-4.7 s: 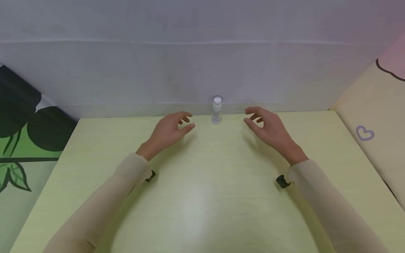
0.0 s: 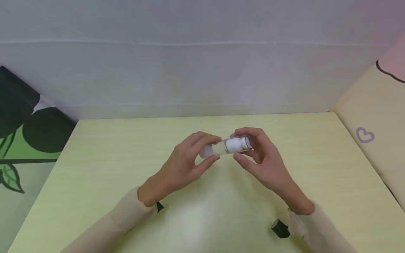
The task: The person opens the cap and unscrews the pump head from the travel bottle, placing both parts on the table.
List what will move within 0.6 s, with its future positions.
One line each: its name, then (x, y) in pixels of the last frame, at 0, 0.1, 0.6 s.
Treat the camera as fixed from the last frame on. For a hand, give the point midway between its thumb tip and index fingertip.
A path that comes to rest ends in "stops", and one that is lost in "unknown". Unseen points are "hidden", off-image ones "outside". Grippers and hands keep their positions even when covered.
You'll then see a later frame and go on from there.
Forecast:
clear plastic cap: (240, 144) (239, 147) (239, 157)
white pump head: (236, 145) (236, 148) (237, 157)
right hand: (230, 145) (228, 148) (223, 159)

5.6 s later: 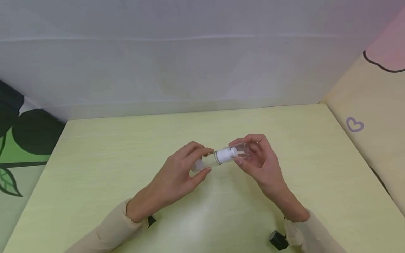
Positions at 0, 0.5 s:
right hand: (233, 151) (240, 147)

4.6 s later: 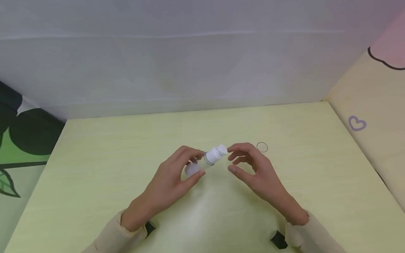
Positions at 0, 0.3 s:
right hand: (224, 158) (212, 160)

